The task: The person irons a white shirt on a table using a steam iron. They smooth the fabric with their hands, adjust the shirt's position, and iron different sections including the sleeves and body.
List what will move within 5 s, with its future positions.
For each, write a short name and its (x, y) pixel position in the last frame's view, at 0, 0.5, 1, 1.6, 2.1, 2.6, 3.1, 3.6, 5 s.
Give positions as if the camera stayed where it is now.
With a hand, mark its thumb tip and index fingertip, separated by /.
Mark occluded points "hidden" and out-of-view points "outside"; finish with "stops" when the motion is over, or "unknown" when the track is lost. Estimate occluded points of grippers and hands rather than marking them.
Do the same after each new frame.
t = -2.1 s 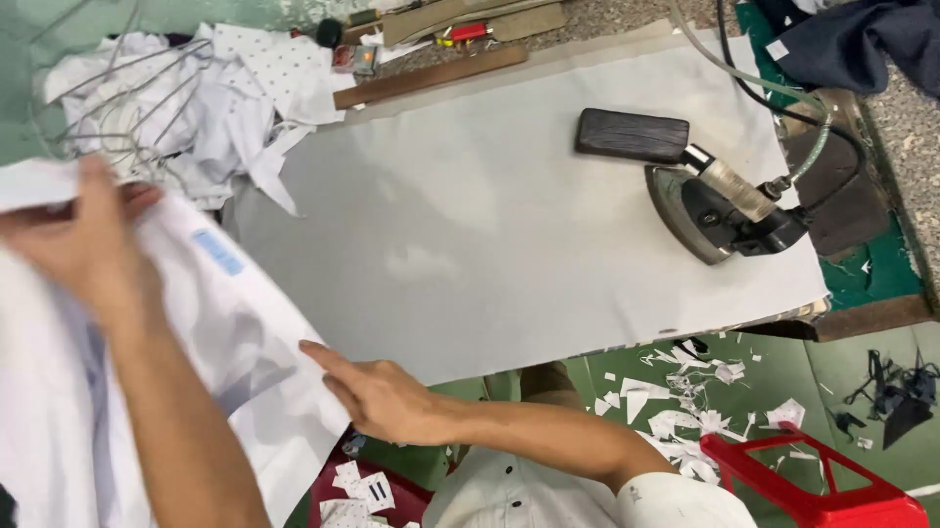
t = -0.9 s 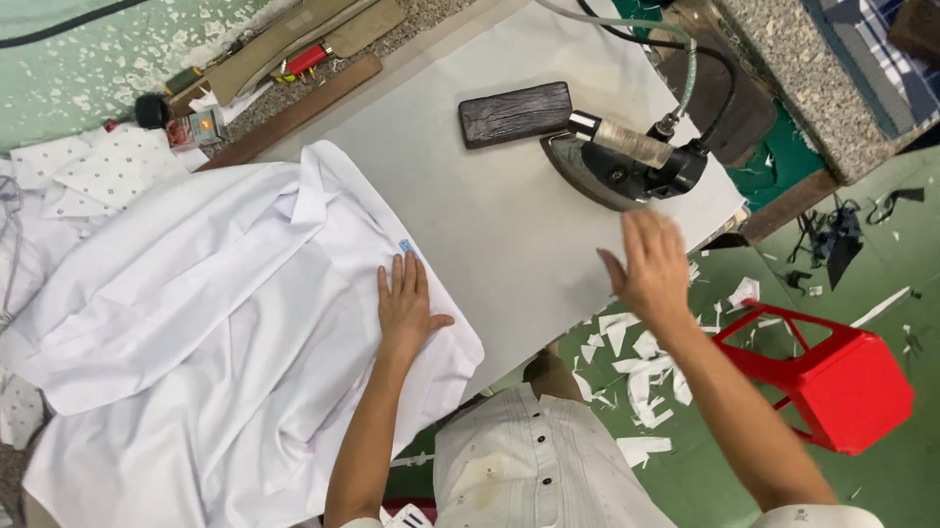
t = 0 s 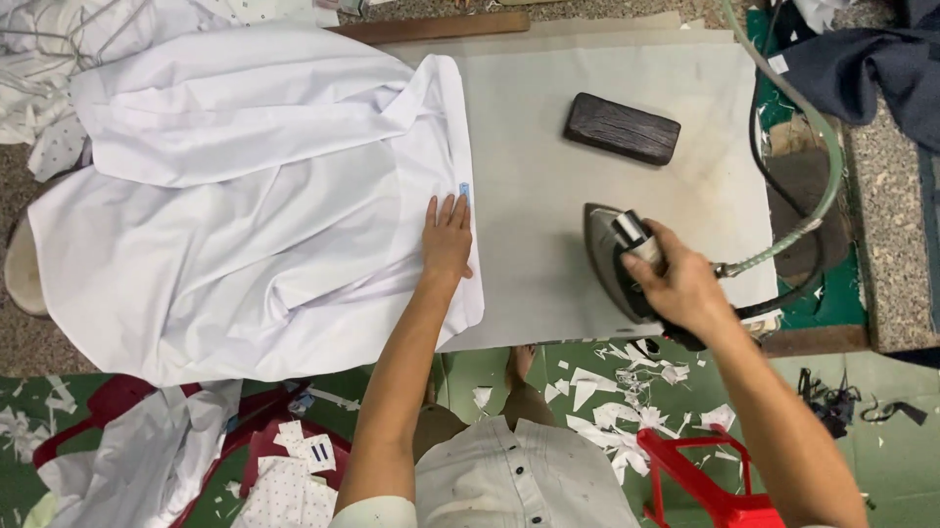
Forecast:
plain white shirt with blue label: (264, 205) (264, 205) (264, 205) (285, 187) (274, 213) (281, 190) (286, 188) (277, 189) (291, 190)
steam iron: (639, 267) (502, 327) (491, 289) (500, 297) (500, 295) (495, 293) (496, 289) (492, 274) (491, 244)
left hand: (465, 276)/(466, 209) (468, 237)/(465, 214) (433, 250)/(430, 228) (352, 374)/(378, 347) (154, 479)/(164, 446) (432, 206)/(442, 175) (471, 205)/(468, 174) (420, 268)/(395, 249) (473, 185)/(462, 158)
right hand: (615, 270)/(636, 230) (482, 313)/(511, 307) (476, 262)/(503, 270) (488, 263)/(517, 266) (491, 261)/(512, 258) (477, 269)/(503, 269) (475, 277)/(504, 287) (479, 252)/(508, 266) (474, 228)/(501, 242)

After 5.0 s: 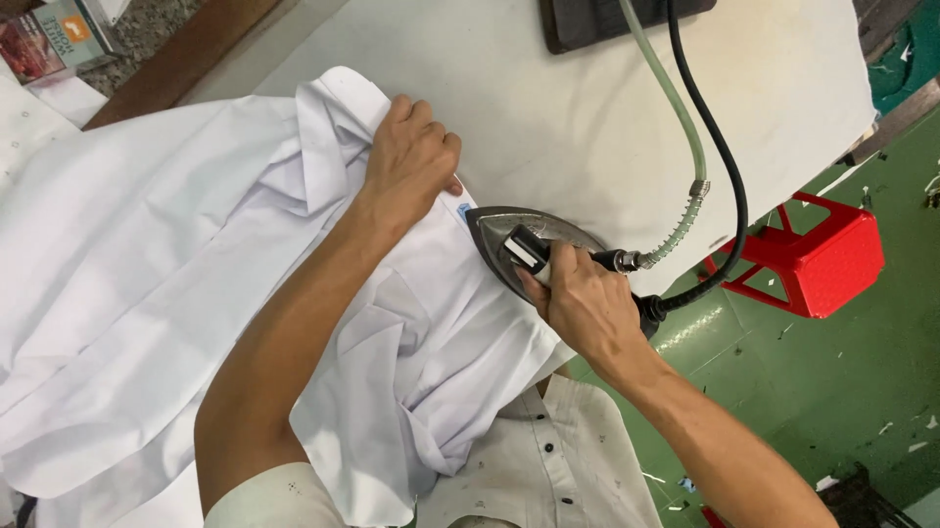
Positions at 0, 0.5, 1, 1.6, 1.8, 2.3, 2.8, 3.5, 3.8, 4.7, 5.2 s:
plain white shirt with blue label: (250, 308) (259, 358) stops
steam iron: (546, 267) (535, 245) (519, 238) (591, 323) (591, 332) (570, 309) (572, 309) (571, 310) (569, 311) (577, 314) (684, 195)
dark wooden pressing block: (620, 19) outside (404, 260) outside (503, 501) (471, 497) (458, 515) (445, 504) (440, 497) (439, 488) (552, 354)
left hand: (461, 183)/(429, 165) (566, 62)/outside (378, 341)/(346, 285) outside/(523, 461) outside/(533, 449) (484, 519)/(502, 451) (468, 526)/(485, 469) (460, 520)/(481, 463) (452, 513)/(476, 456) (445, 497)/(465, 440) (568, 338)/(514, 333)
right hand: (523, 272)/(562, 264) (503, 241)/(547, 236) (491, 215)/(527, 208) (567, 318)/(595, 307) (567, 322)/(598, 313) (548, 290)/(582, 284) (548, 291)/(583, 280) (551, 294)/(585, 278) (550, 296)/(584, 279) (552, 299)/(585, 287) (661, 189)/(699, 163)

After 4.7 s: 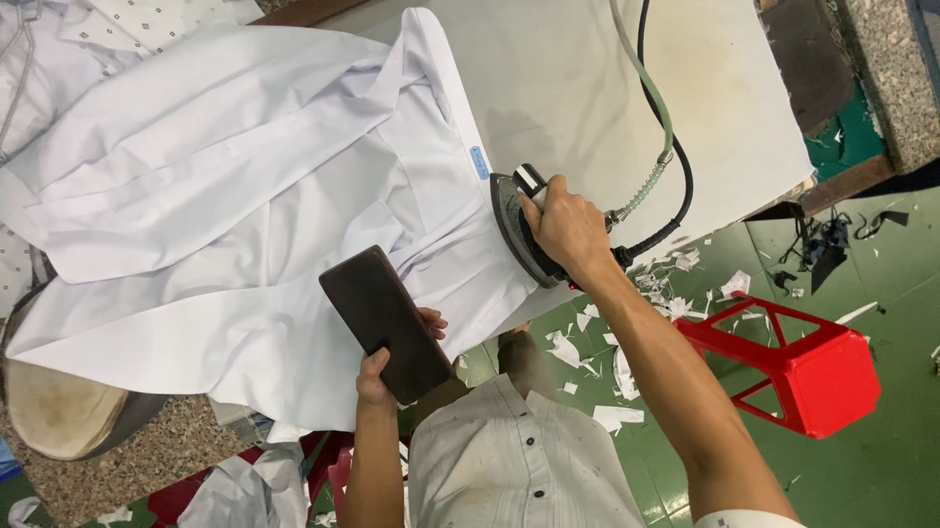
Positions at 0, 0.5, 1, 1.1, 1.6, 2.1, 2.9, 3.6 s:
steam iron: (540, 227) (640, 161) (720, 79) (732, 86) stops
dark wooden pressing block: (385, 324) (508, 241) (526, 219) (539, 184) (562, 156) (566, 208) (561, 202) (544, 171)
left hand: (387, 350)/(420, 311) (530, 249)/(484, 219) (551, 221)/(514, 198) (571, 191)/(527, 172) (565, 369)/(562, 352) (587, 299)/(557, 286) (528, 269)/(530, 272) (531, 274)/(530, 274)
right hand: (520, 199)/(550, 204) (620, 146)/(653, 137) (731, 122)/(765, 61) (711, 132)/(738, 80) (533, 181)/(532, 126) (523, 216)/(520, 205) (515, 205)/(518, 203) (498, 176)/(503, 174)

